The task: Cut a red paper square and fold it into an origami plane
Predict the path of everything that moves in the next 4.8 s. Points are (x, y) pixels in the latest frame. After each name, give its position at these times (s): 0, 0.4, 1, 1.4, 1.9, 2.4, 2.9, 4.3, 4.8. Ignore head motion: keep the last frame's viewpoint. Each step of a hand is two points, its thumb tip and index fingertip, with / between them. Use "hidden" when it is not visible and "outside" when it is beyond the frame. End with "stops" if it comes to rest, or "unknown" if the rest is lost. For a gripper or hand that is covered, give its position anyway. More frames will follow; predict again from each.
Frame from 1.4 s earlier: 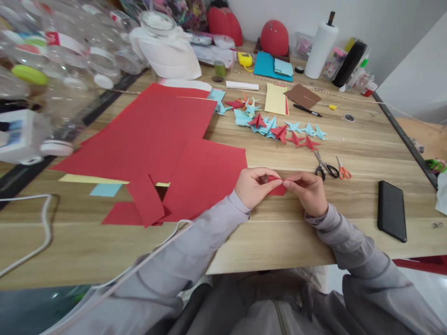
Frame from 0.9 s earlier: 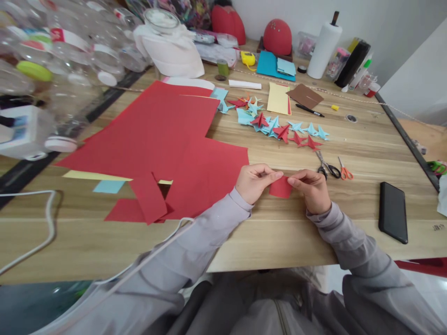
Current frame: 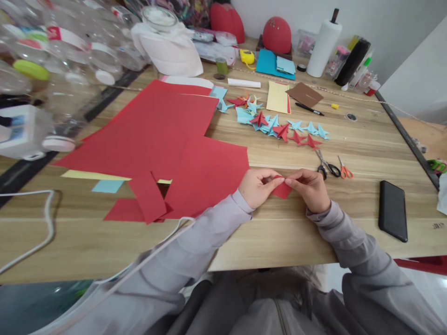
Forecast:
small folded red paper: (282, 189) (285, 186) (287, 181) (285, 185) (287, 196) (291, 191) (289, 186) (286, 187) (285, 195)
left hand: (288, 179)/(283, 182) (286, 176)/(270, 191) (284, 174)/(268, 192) (291, 181)/(280, 192) (285, 186)/(277, 201) (281, 188)/(281, 198) (284, 179)/(284, 184) (282, 177)/(281, 183) (284, 182)/(283, 191)
right hand: (284, 181)/(288, 183) (287, 178)/(291, 179) (292, 173)/(295, 176) (288, 175)/(290, 180) (282, 183)/(288, 188) (292, 173)/(295, 179) (291, 172)/(293, 177) (288, 176)/(291, 181) (285, 180)/(289, 183)

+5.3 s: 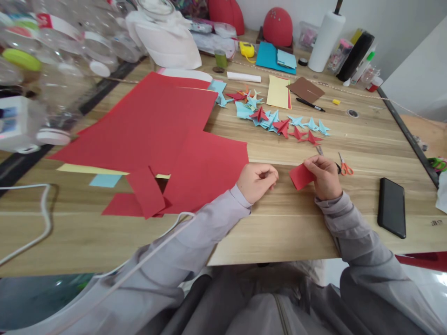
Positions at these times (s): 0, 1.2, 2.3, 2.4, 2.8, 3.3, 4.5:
small folded red paper: (302, 176) (277, 182) (286, 185) (291, 186) (287, 182) (283, 189) (279, 183)
left hand: (278, 176)/(278, 182) (282, 169)/(278, 174) (285, 174)/(281, 181) (287, 180)/(284, 186) (283, 174)/(283, 178) (283, 176)/(283, 180) (280, 167)/(276, 172)
right hand: (301, 162)/(304, 167) (284, 180)/(288, 182) (290, 172)/(291, 177) (290, 171)/(292, 176) (289, 173)/(289, 175) (282, 180)/(283, 184) (283, 180)/(283, 174)

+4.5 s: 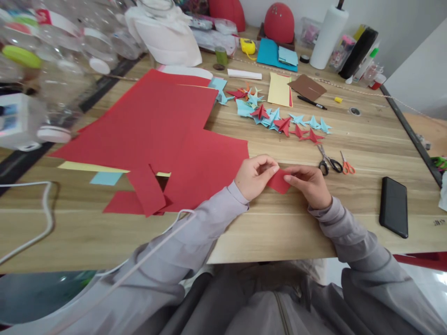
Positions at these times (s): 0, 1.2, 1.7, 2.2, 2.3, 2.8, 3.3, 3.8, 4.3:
small folded red paper: (279, 181) (276, 176) (276, 181) (283, 181) (286, 188) (294, 180) (300, 172) (286, 167) (288, 173)
left hand: (281, 166)/(277, 170) (278, 164)/(270, 166) (282, 170)/(273, 172) (284, 172)/(282, 174) (286, 176)/(285, 179) (285, 178)/(285, 183) (280, 171)/(281, 173) (286, 170)/(278, 169) (287, 170)/(284, 169)
right hand: (284, 178)/(284, 172) (289, 172)/(295, 175) (286, 173)/(290, 176) (289, 171)/(290, 174) (286, 174)/(288, 175) (296, 165)/(298, 169) (303, 160)/(304, 164) (294, 168)/(300, 163) (291, 176)/(286, 178)

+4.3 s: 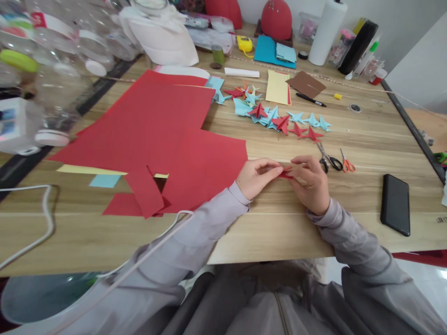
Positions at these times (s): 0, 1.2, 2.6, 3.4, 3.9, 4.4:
small folded red paper: (287, 172) (279, 163) (286, 153) (285, 161) stops
left hand: (286, 169)/(283, 168) (279, 167)/(277, 168) (287, 168)/(274, 152) (289, 167)/(282, 175) stops
right hand: (290, 175)/(285, 177) (289, 180)/(282, 187) (292, 166)/(298, 169) (286, 170)/(290, 170) (287, 170)/(290, 172) (289, 169)/(293, 173)

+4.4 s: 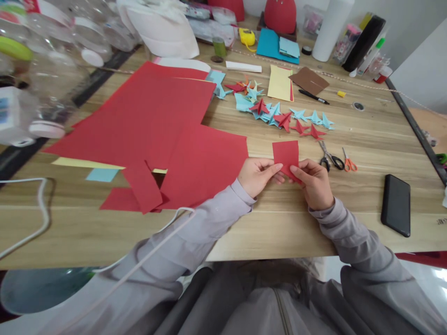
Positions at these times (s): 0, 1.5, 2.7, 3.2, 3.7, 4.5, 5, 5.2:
small folded red paper: (286, 157) (281, 165) (278, 160) (276, 156) (274, 154) (276, 160) (277, 157) (279, 157)
left hand: (289, 163)/(284, 173) (292, 176)/(279, 188) (290, 171)/(281, 178) (287, 165)/(277, 174) (287, 164)/(275, 174) (290, 176)/(283, 179) (289, 172)/(270, 174) (288, 164)/(270, 171)
right hand: (290, 167)/(295, 171) (286, 172)/(293, 177) (283, 173)/(284, 182) (283, 171)/(296, 181) (292, 162)/(292, 177) (282, 175)/(290, 181) (284, 172)/(298, 179) (289, 168)/(301, 178)

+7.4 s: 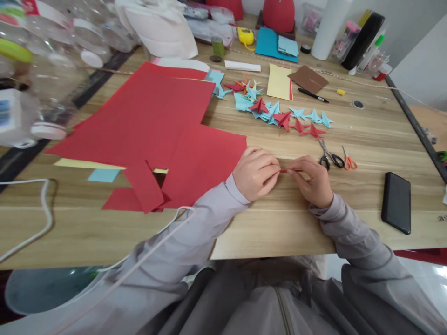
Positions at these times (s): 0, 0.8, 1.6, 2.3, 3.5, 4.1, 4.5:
small folded red paper: (284, 171) (282, 161) (283, 167) (283, 168) (282, 168) (284, 164) (280, 166)
left hand: (278, 173)/(280, 175) (268, 162)/(269, 168) (274, 166)/(275, 171) (277, 171)/(279, 173) (278, 173)/(281, 174) (269, 166)/(274, 168) (276, 170)/(280, 172)
right hand: (289, 171)/(286, 174) (301, 164)/(296, 164) (295, 167)/(292, 171) (288, 171)/(285, 173) (287, 174)/(282, 173) (302, 164)/(298, 166) (290, 172)/(286, 171)

